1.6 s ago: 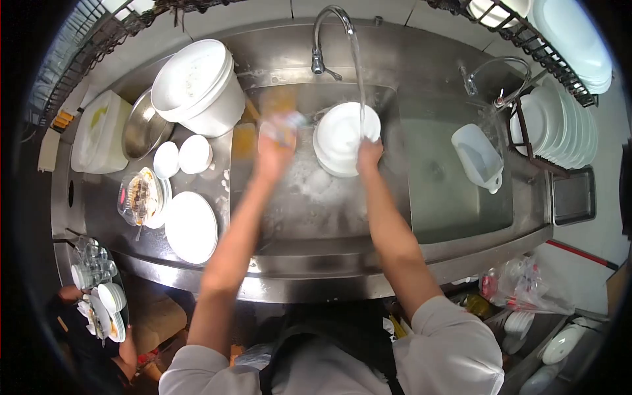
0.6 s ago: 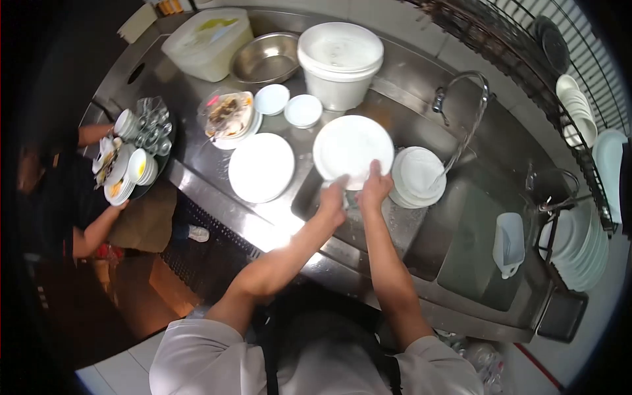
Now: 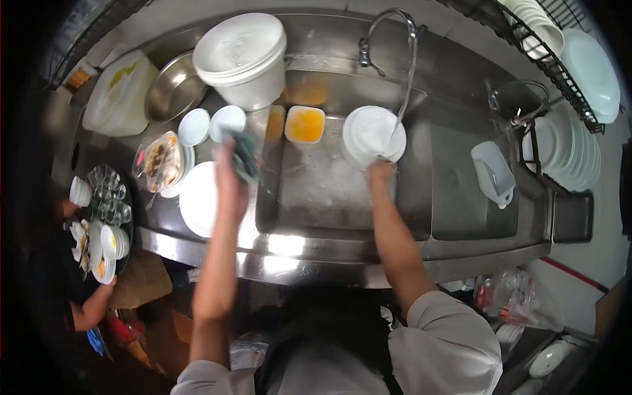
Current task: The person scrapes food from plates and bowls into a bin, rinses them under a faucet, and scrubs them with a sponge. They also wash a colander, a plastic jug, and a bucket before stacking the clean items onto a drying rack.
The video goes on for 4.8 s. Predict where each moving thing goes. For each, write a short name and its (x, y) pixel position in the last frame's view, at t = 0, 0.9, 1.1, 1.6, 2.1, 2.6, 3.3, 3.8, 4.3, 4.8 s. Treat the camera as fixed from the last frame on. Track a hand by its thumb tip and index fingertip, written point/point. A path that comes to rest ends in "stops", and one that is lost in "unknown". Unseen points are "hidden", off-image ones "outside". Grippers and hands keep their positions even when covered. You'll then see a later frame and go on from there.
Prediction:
blue-green sponge: (242, 155) (227, 48) (207, 32) (360, 142) (338, 159) (234, 181) (261, 233) (276, 224) (362, 156) (342, 129)
round white plate: (376, 133) (371, 130) (373, 125) (388, 147) (380, 137) (278, 188) (235, 181) (208, 195) stops
round white plate: hidden hidden hidden hidden hidden (371, 138) (371, 138) (372, 133) (385, 143) (403, 159)
left hand: (229, 140)/(239, 139) (240, 46)/(231, 38) (234, 23)/(223, 16) (379, 144)/(379, 131) (350, 145)/(346, 140) (247, 191)/(248, 188) (245, 230)/(253, 228) (274, 215)/(283, 215) (369, 160)/(365, 145) (370, 137)/(363, 131)
right hand: (371, 156)/(374, 156) (383, 144)/(382, 149) (386, 135)/(383, 138) (406, 143)/(403, 152) (393, 150)/(388, 150) (299, 168)/(297, 168) (248, 169)/(258, 169) (375, 148)/(374, 151) (401, 143)/(401, 146) (407, 150)/(402, 154)

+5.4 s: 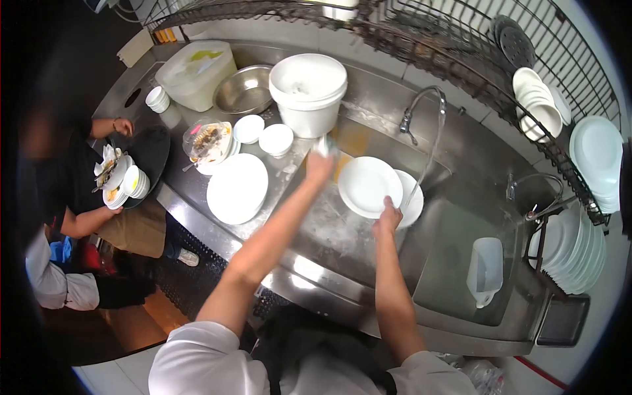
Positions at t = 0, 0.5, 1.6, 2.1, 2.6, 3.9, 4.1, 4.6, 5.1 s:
blue-green sponge: (325, 147) (307, 80) stops
round white plate: (370, 187) (239, 185) hidden hidden hidden hidden hidden hidden hidden
stack of round white plates: (238, 190) (240, 191) (468, 257) (450, 262) (449, 258) (473, 266) (484, 265) (487, 266) (482, 261)
left hand: (340, 154)/(334, 147) (215, 174)/(210, 179) (469, 248)/(475, 229) (448, 257)/(444, 249) (415, 175)/(418, 178) (488, 272)/(493, 251) (502, 278)/(509, 257) (510, 288)/(519, 269) (505, 282)/(513, 263)
right hand: (385, 194)/(384, 193) (268, 179)/(279, 178) (481, 266)/(470, 256) (466, 266)/(458, 263) (458, 271)/(455, 265) (481, 262)/(469, 257) (487, 263)/(476, 256) (491, 262)/(483, 255) (490, 261)/(480, 254)

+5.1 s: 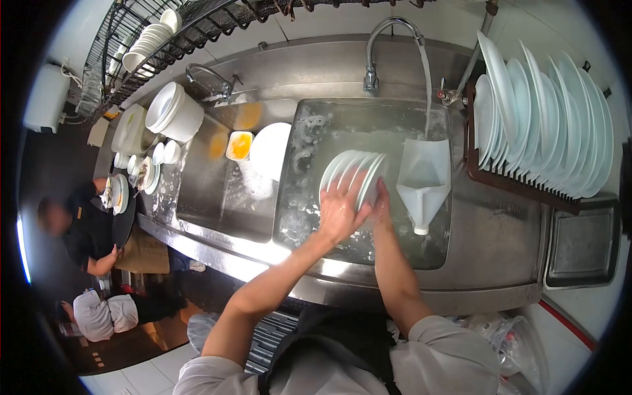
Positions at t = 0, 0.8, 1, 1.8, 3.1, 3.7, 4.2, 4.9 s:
stack of round white plates: (354, 182) (359, 179) (359, 179) (361, 177) (366, 187) (362, 190) (328, 179) (161, 189)
left hand: (367, 203)/(362, 171) (369, 204)/(365, 173) (368, 205)/(366, 174) (373, 205)/(370, 173) (360, 190)/(360, 173) (355, 203)/(347, 176) (304, 182)/(310, 174) (154, 174)/(179, 153)

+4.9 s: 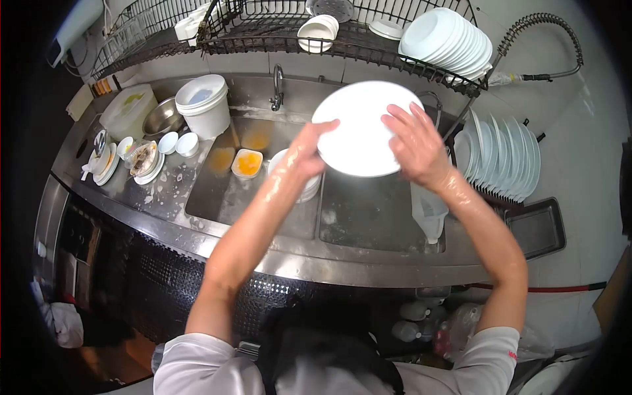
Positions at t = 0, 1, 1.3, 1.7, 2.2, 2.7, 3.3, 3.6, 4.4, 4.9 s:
stack of round white plates: (367, 128) (421, 30) (407, 27) (369, 20) stops
clear plastic food container: (143, 158) (143, 158) (144, 156) (134, 147) (100, 190) (152, 371) hidden hidden hidden hidden
square white dish with sauce stains: (146, 161) (146, 161) (146, 161) (146, 161) (143, 159) (148, 157) (148, 182) (154, 183) stops
metal spoon: hidden hidden hidden hidden hidden hidden (135, 189) (138, 182) (101, 114) hidden
white napkin with food scraps: hidden hidden hidden (138, 159) (140, 161) (140, 161) (139, 183) (147, 181) (148, 180) (141, 176)
left hand: (338, 119)/(345, 117) (149, 174)/(145, 167) (138, 164)/(129, 146) (123, 152)/(118, 148) (88, 209)/(89, 209) (145, 372)/(150, 375) (134, 196)/(140, 205) (131, 191)/(130, 197) (96, 124)/(99, 130) (150, 173)/(152, 163)
right hand: (399, 142)/(401, 140) (422, 10)/(450, 1) (409, 8)/(442, 3) (197, 138)/(200, 137) (150, 162)/(154, 167) (155, 163)/(156, 165) (155, 192)/(161, 189) (162, 190)/(172, 190) (164, 189)/(169, 192) (163, 183)/(171, 186)

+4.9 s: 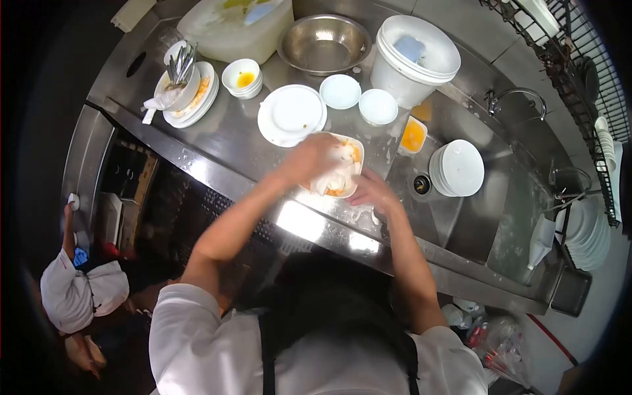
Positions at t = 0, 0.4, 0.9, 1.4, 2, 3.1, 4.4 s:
square white dish with sauce stains: (334, 166) (328, 161) (343, 176) (420, 167) (413, 133) stops
white napkin with food scraps: (334, 172) (344, 176) (357, 190) (428, 159) (249, 331) hidden hidden
stack of small white plates: (292, 116) (292, 116) (292, 116) (292, 116) (292, 116) (358, 175) (465, 167)
left hand: (333, 156)/(335, 136) (355, 189)/(351, 168) (369, 180)/(358, 173) (404, 132)/(417, 139) (230, 335)/(239, 323) (201, 248)/(201, 242) (166, 106)/(174, 106)
right hand: (355, 175)/(353, 172) (353, 151)/(352, 156) (369, 176)/(361, 177) (441, 174)/(434, 173) (408, 144)/(404, 143) (390, 185)/(394, 174) (212, 112)/(219, 110)

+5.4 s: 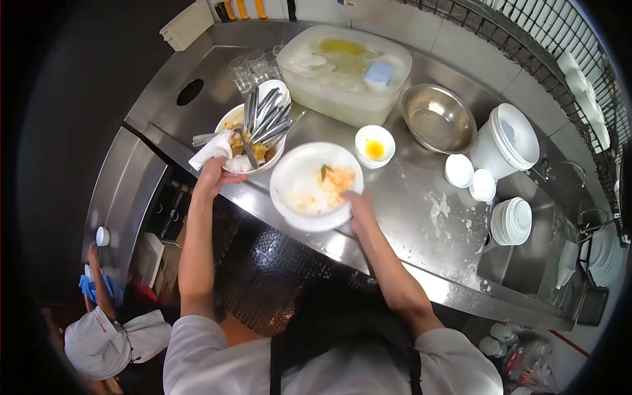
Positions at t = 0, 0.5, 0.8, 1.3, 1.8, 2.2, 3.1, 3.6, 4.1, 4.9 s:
stack of small white plates: (516, 220) (516, 220) (516, 220) (518, 218) (524, 208) (522, 202) (529, 218) (530, 216) (523, 218) (527, 221)
small white saucer: hidden hidden hidden (528, 217) (532, 207) (529, 200) (534, 217) (545, 212) (562, 229) hidden
white bowl with cutlery and scraps: (251, 139) (297, 163) (322, 166) stops
large white plates with orange food residue: (316, 186) (428, 249) (510, 262) (539, 276) (535, 261) (529, 234) stops
left hand: (227, 159)/(237, 159) (274, 176)/(284, 178) (347, 216)/(344, 221) (523, 226)/(513, 225) (528, 208)/(520, 205) (524, 202)/(518, 198) (545, 193)/(542, 186) (539, 200)/(537, 201) (527, 217)/(522, 212) (534, 220)/(529, 210)
right hand: (342, 195)/(346, 184) (453, 268)/(455, 253) (517, 284)/(518, 274) (541, 292)/(542, 287) (538, 274)/(538, 270) (534, 245)/(531, 243) (540, 223)/(540, 224) (554, 217)/(555, 217) (568, 230)/(571, 229) (536, 223)/(531, 221)

